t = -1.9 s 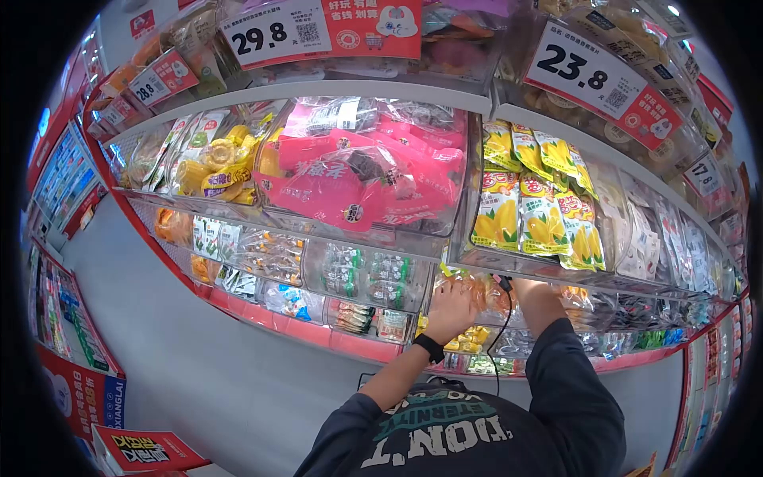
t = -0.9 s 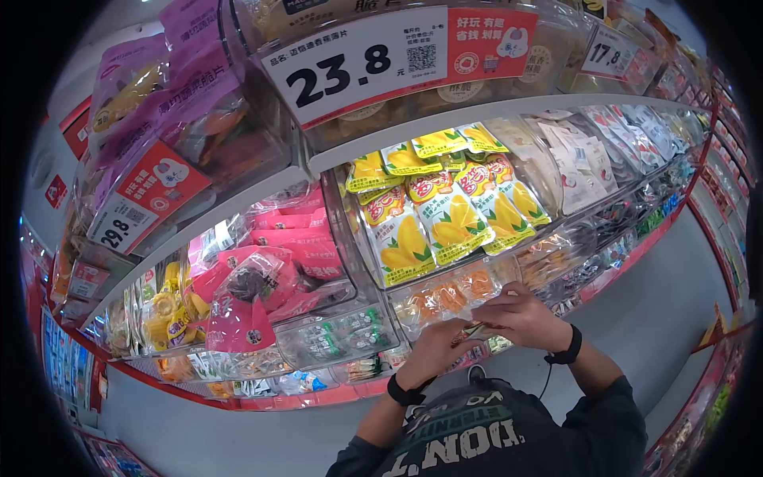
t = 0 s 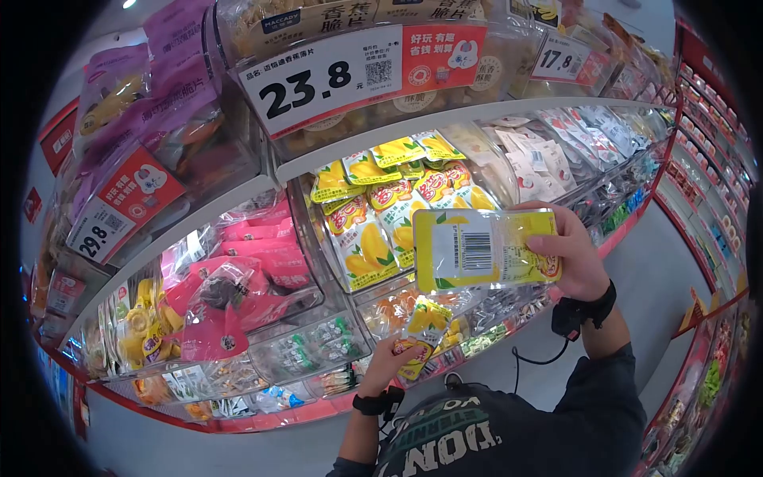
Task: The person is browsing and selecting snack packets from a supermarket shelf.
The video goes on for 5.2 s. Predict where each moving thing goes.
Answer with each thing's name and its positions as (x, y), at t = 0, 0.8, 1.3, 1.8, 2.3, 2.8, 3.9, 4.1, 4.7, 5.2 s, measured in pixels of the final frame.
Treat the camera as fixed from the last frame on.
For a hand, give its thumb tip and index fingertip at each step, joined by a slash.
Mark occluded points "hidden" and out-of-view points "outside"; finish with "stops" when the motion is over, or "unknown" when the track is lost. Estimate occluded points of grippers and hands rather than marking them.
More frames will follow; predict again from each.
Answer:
yellow mango snack packet: (486, 248) (450, 330) (429, 242) (423, 150) (437, 152) (442, 144) stops
yellow mango snack packet: (422, 337) hidden hidden (417, 321) (417, 321) (432, 328) (421, 356) (390, 338) (385, 260) (372, 204)
left hand: (421, 350)/(421, 342) (440, 348)/(442, 334) (418, 328)/(419, 322) (415, 329)/(420, 326) (416, 328)/(420, 324) (427, 348)/(428, 339) (438, 360)/(421, 328) (425, 360)/(428, 331) (441, 317)/(448, 293) (400, 270)/(358, 205)
right hand: (531, 243)/(508, 214) (460, 316)/(456, 312) (443, 192)/(479, 213) (411, 152)/(407, 135) (446, 177)/(443, 152) (481, 306)/(492, 288) (447, 339)/(432, 339) (440, 370)/(404, 385) (454, 332)/(410, 311) (396, 243)/(350, 189)

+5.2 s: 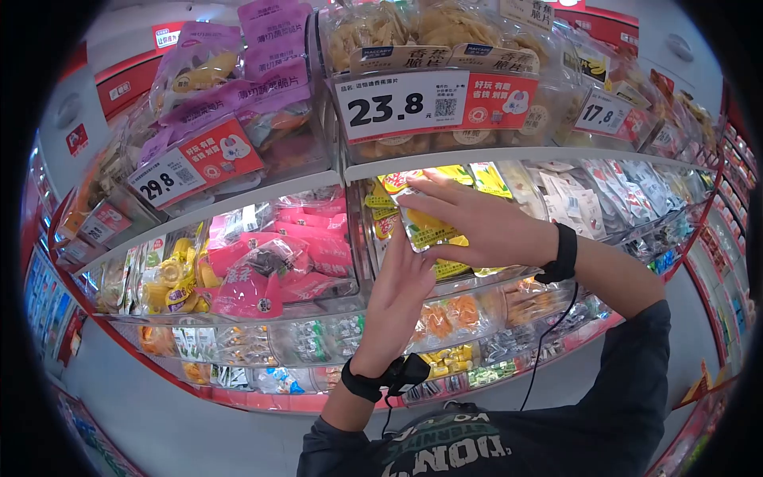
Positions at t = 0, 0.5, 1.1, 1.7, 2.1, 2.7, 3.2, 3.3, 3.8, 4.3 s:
yellow mango snack packet: (421, 215) (384, 192) (395, 186) stops
clear banana chip bag with black and yellow label: (591, 72) (591, 72) (591, 72) (591, 72) (591, 72) (592, 74) (669, 79) (695, 133) (631, 234) (612, 248)
left hand: (433, 274)/(408, 214) (425, 350)/(433, 306) (433, 353)/(451, 334) (445, 371)/(464, 360) (487, 359)/(496, 346) unknown
right hand: (434, 254)/(404, 199) (375, 205)/(372, 180) (453, 336)/(436, 314) (493, 353)/(499, 346) (573, 332)/(578, 315) (601, 77)/(591, 59) (684, 63)/(679, 54) (703, 103)/(694, 85) (704, 204)/(700, 191) (638, 105)/(621, 88)

